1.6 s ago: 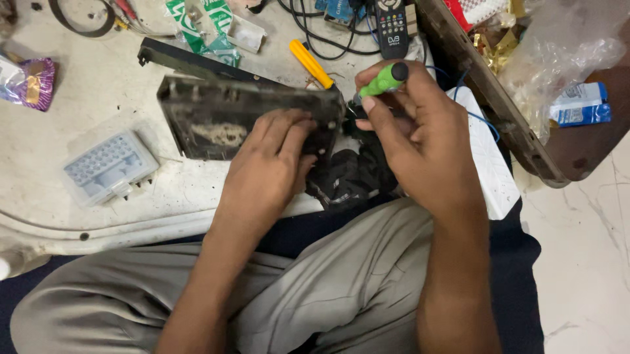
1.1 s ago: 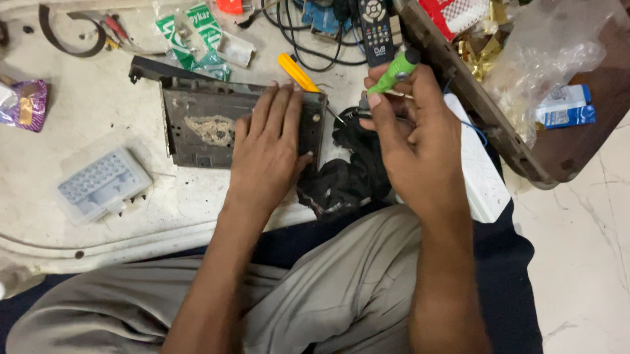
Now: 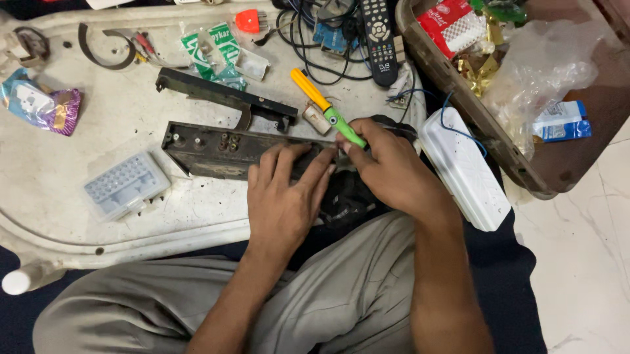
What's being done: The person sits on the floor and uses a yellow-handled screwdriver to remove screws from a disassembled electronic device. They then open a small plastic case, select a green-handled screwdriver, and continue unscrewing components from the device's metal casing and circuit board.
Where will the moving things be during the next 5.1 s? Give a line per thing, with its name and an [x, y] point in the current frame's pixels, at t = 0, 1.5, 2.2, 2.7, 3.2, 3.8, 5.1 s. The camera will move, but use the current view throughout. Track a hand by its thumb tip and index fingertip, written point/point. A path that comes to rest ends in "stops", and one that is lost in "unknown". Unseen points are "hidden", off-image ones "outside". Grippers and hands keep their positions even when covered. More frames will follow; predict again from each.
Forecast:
green-handled screwdriver: [345, 129] [303, 138] [300, 140] [311, 133] [302, 136] [301, 139] [260, 147]
dark metal device chassis with main board: [241, 153] [241, 153] [245, 155] [248, 156] [249, 154] [234, 132] [205, 149]
left hand: [330, 171]/[332, 145] [172, 196]/[165, 202] [264, 177]/[237, 137] [268, 183]/[268, 146] [272, 175]/[207, 149] [253, 154]/[195, 144] [209, 143]/[206, 121]
right hand: [348, 146]/[348, 141] [296, 152]/[308, 134] [289, 163]/[305, 129] [299, 146]/[311, 130] [295, 143]/[299, 130] [288, 150]/[294, 128] [243, 180]/[242, 147]

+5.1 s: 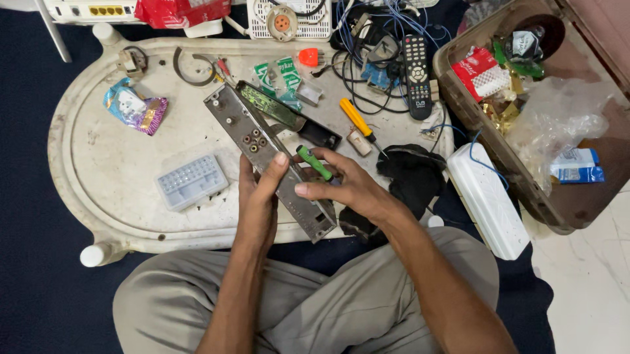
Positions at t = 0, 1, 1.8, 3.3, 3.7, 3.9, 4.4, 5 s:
dark metal device chassis with main board: [270, 162] [263, 162] [277, 168] [279, 167] [280, 167] [291, 167] [298, 172] [310, 165]
grey vented metal cover: hidden [280, 152] [291, 154] [296, 143] [301, 147] [319, 161] [339, 170] [352, 168]
left hand: [278, 157]/[269, 139] [270, 163]/[265, 138] [286, 169]/[282, 142] [290, 161]/[270, 123] [291, 162]/[259, 124] [303, 168]/[258, 129] [318, 178]/[264, 135] [339, 209]/[277, 136]
right hand: [303, 191]/[297, 164] [292, 203]/[293, 156] [298, 204]/[293, 170] [315, 204]/[290, 168] [314, 193]/[290, 171] [318, 175]/[297, 160] [330, 173]/[310, 156] [350, 156]/[321, 154]

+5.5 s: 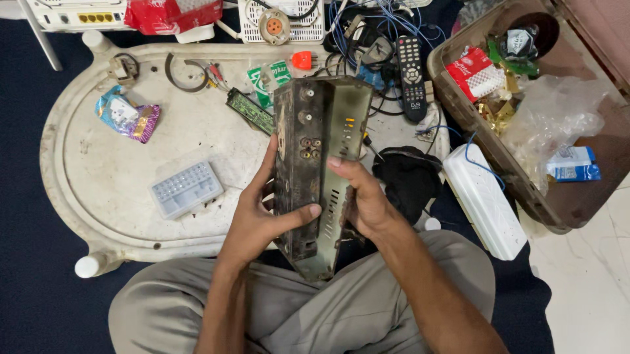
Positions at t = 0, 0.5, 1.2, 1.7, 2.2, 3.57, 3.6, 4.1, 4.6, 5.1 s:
green-handled screwdriver: hidden [325, 237] [334, 230] [326, 231] [323, 214] [364, 194] [365, 192] [365, 179] [394, 162] [315, 157]
dark metal device chassis with main board: [298, 167] [252, 140] [259, 132] [251, 133] [250, 137] [244, 163] [243, 165] [248, 169] [251, 165] [258, 165]
grey vented metal cover: [344, 172] [285, 120] [297, 114] [288, 114] [300, 121] [337, 133] [336, 132] [347, 126] [354, 133] [362, 140]
black front panel with green circuit board: [251, 111] [251, 111] [251, 111] [251, 111] [251, 111] [251, 111] [251, 111] [251, 111] [251, 111] [285, 128]
left hand: [315, 213]/[274, 136] [281, 166]/[236, 135] [293, 178]/[247, 126] [288, 173]/[242, 131] [290, 167]/[239, 134] [221, 176]/[250, 159] [225, 177]/[249, 161] [239, 183]/[248, 170] [245, 188]/[243, 175] [258, 192]/[248, 171]
right hand: [336, 160]/[307, 157] [300, 203]/[286, 179] [319, 199]/[300, 180] [316, 180]/[298, 176] [308, 220]/[316, 201] [340, 202]/[350, 192] [340, 200]/[350, 191] [351, 191]/[355, 170] [385, 180]/[386, 166] [306, 164]/[309, 161]

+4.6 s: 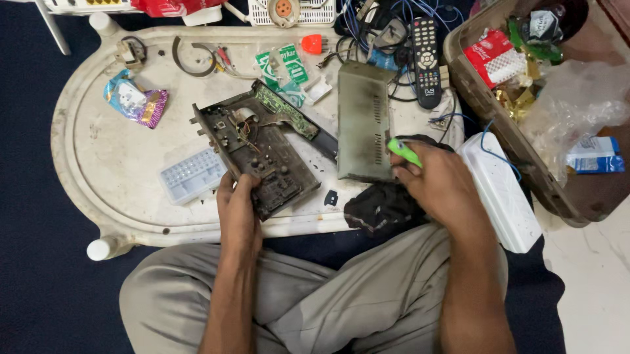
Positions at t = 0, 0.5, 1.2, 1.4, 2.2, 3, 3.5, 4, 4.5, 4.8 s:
green-handled screwdriver: [406, 153] [323, 148] [328, 150] [327, 148] [317, 167] [341, 138] [312, 139] [238, 141] [241, 174] [240, 177]
dark metal device chassis with main board: [258, 155] [264, 156] [266, 167] [268, 160] [256, 129] [251, 125] stops
black front panel with green circuit board: [296, 120] [294, 117] [296, 118] [295, 111] [303, 124] [301, 145] [297, 136] [306, 143] [306, 118] [307, 109]
left hand: [252, 178]/[251, 165] [265, 183]/[255, 160] [273, 195]/[240, 176] [272, 194]/[246, 178] [297, 161]/[311, 170] [300, 182]/[292, 176] [305, 168]/[302, 153] [262, 146]/[262, 133] [277, 165]/[258, 146] [278, 168]/[259, 148]
right hand: [395, 172]/[397, 157] [314, 155]/[317, 151] [329, 159]/[339, 144] [330, 157]/[337, 152] [309, 177]/[317, 177] [325, 145]/[314, 137] [310, 157]/[310, 133] [313, 162]/[310, 164] [308, 160]/[304, 127] [307, 158]/[300, 124]

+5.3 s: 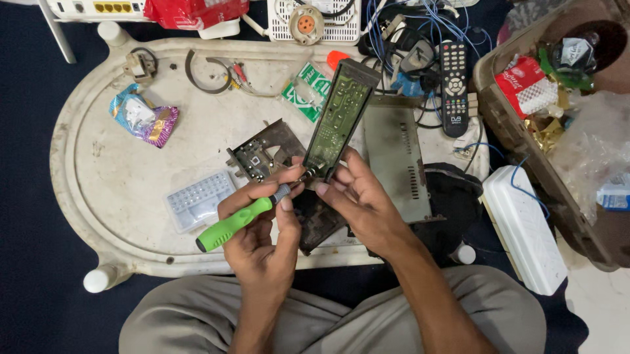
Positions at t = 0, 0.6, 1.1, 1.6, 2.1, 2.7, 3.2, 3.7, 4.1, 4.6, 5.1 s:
green-handled screwdriver: [246, 216] [245, 215] [248, 216] [259, 217] [272, 229] [293, 240] [283, 231] [300, 233] [298, 213] [308, 198] [307, 210]
black front panel with green circuit board: [332, 143] [331, 140] [332, 138] [332, 137] [335, 131] [330, 132] [335, 132] [336, 129] [338, 128] [337, 121] [336, 120]
left hand: [289, 203]/[268, 184] [287, 200]/[267, 183] [287, 201]/[267, 184] [296, 200]/[278, 181] [304, 209]/[282, 195] [318, 215]/[300, 205] [313, 214]/[292, 204] [329, 211]/[311, 199] [312, 211]/[295, 197] [309, 210]/[299, 189] [315, 209]/[301, 199]
right hand: [319, 187]/[318, 145] [317, 188]/[317, 144] [317, 188]/[316, 148] [317, 185]/[315, 148] [326, 179]/[323, 144] [323, 182]/[315, 146] [339, 172]/[326, 139] [331, 161]/[325, 142] [356, 143]/[325, 151] [356, 139]/[331, 129] [353, 142]/[332, 128]

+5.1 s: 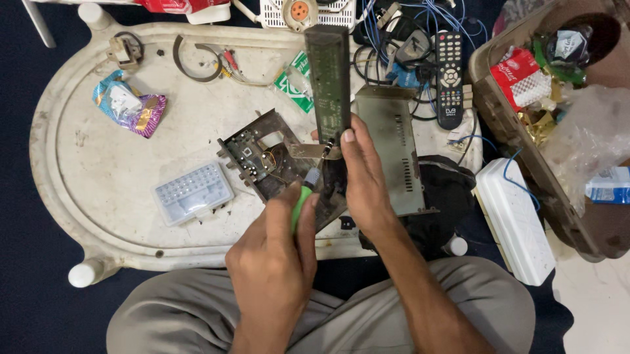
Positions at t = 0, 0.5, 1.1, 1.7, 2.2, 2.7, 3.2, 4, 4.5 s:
green-handled screwdriver: [301, 201] [294, 198] [287, 203] [287, 200] [282, 204] [277, 211] stops
black front panel with green circuit board: [332, 108] [329, 107] [325, 105] [320, 105] [316, 108] [310, 112] [307, 113] [306, 116] [311, 116]
left hand: [310, 200]/[295, 190] [303, 202]/[285, 192] [302, 201]/[280, 194] [301, 201]/[282, 198] [295, 199]/[278, 199] [295, 195]/[272, 197] [302, 199]/[261, 193] [293, 193]/[262, 192] [296, 195]/[269, 188]
right hand: [350, 131]/[327, 116] [349, 131]/[327, 114] [346, 132]/[323, 114] [343, 134]/[325, 116] [340, 135]/[318, 117] [334, 137]/[314, 123] [332, 139]/[316, 122] [331, 137]/[308, 126] [336, 135]/[309, 129]

